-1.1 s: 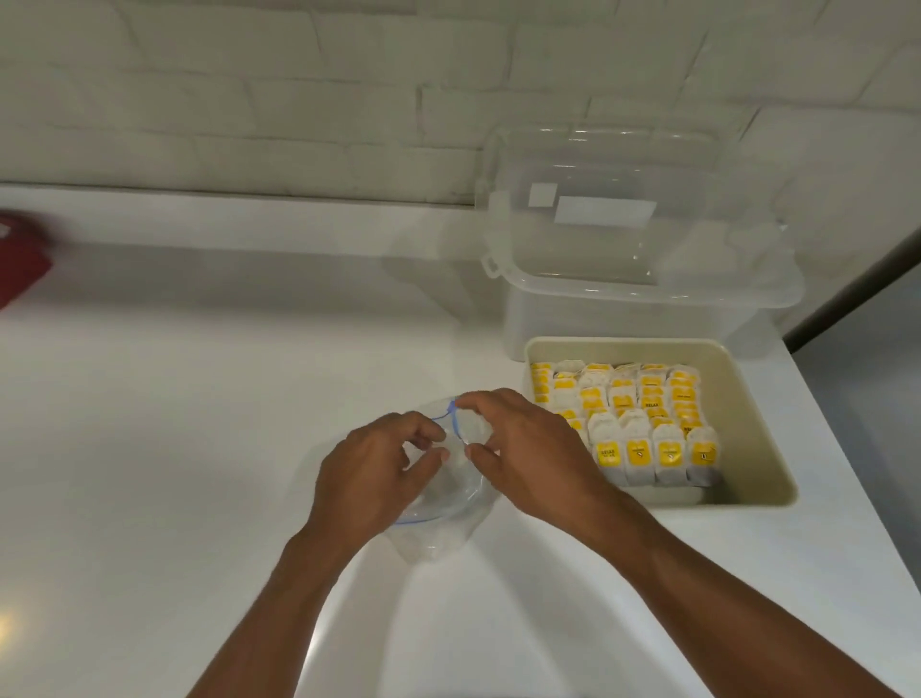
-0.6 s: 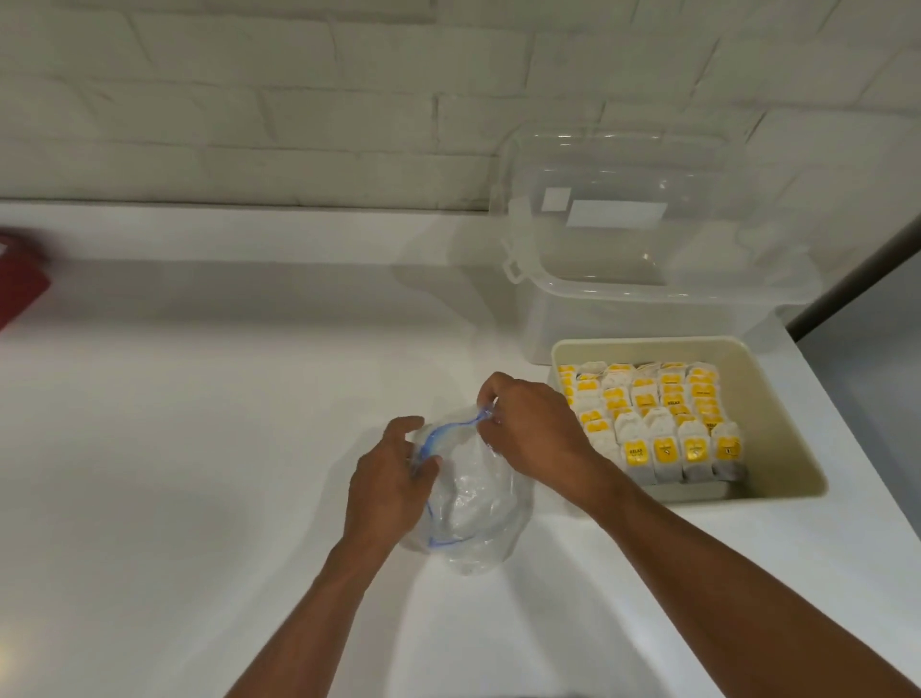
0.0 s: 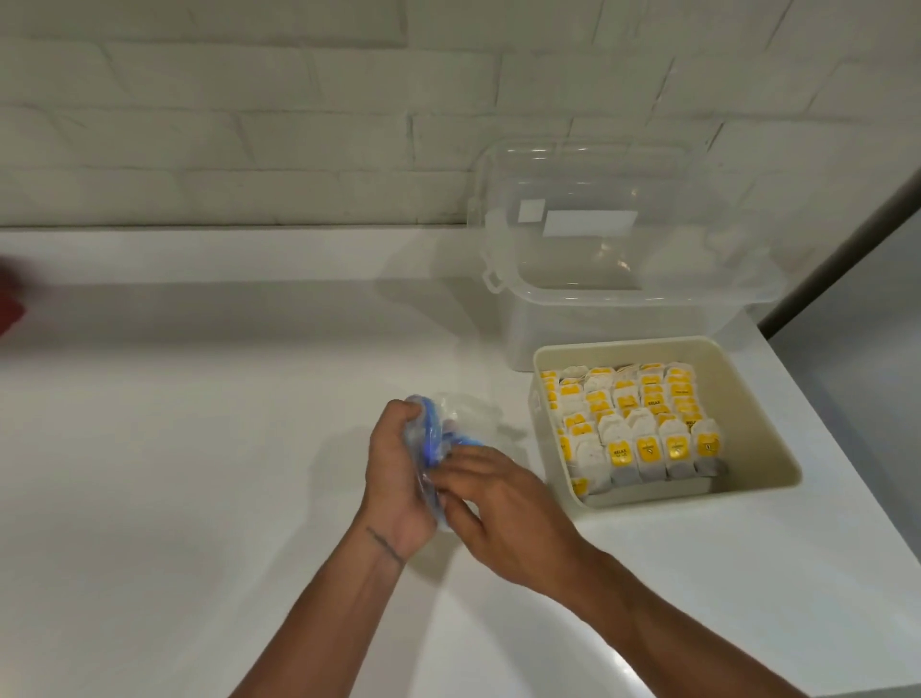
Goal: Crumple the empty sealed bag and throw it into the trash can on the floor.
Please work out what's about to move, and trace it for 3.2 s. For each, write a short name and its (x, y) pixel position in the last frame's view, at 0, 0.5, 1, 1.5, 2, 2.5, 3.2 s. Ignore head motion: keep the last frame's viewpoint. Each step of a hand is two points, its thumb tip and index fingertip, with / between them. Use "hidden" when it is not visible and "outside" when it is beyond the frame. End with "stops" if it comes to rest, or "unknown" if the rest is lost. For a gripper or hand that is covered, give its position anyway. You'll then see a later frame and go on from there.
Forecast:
clear zip bag with blue seal: (439, 455) (492, 449) (587, 447) hidden hidden hidden outside
left hand: (427, 404)/(453, 430) (482, 429)/(505, 398) (590, 408)/(586, 414) (853, 431)/(836, 374) outside outside outside
right hand: (443, 489)/(422, 476) (500, 422)/(475, 407) (610, 380)/(552, 407) (806, 405)/(822, 429) outside outside outside

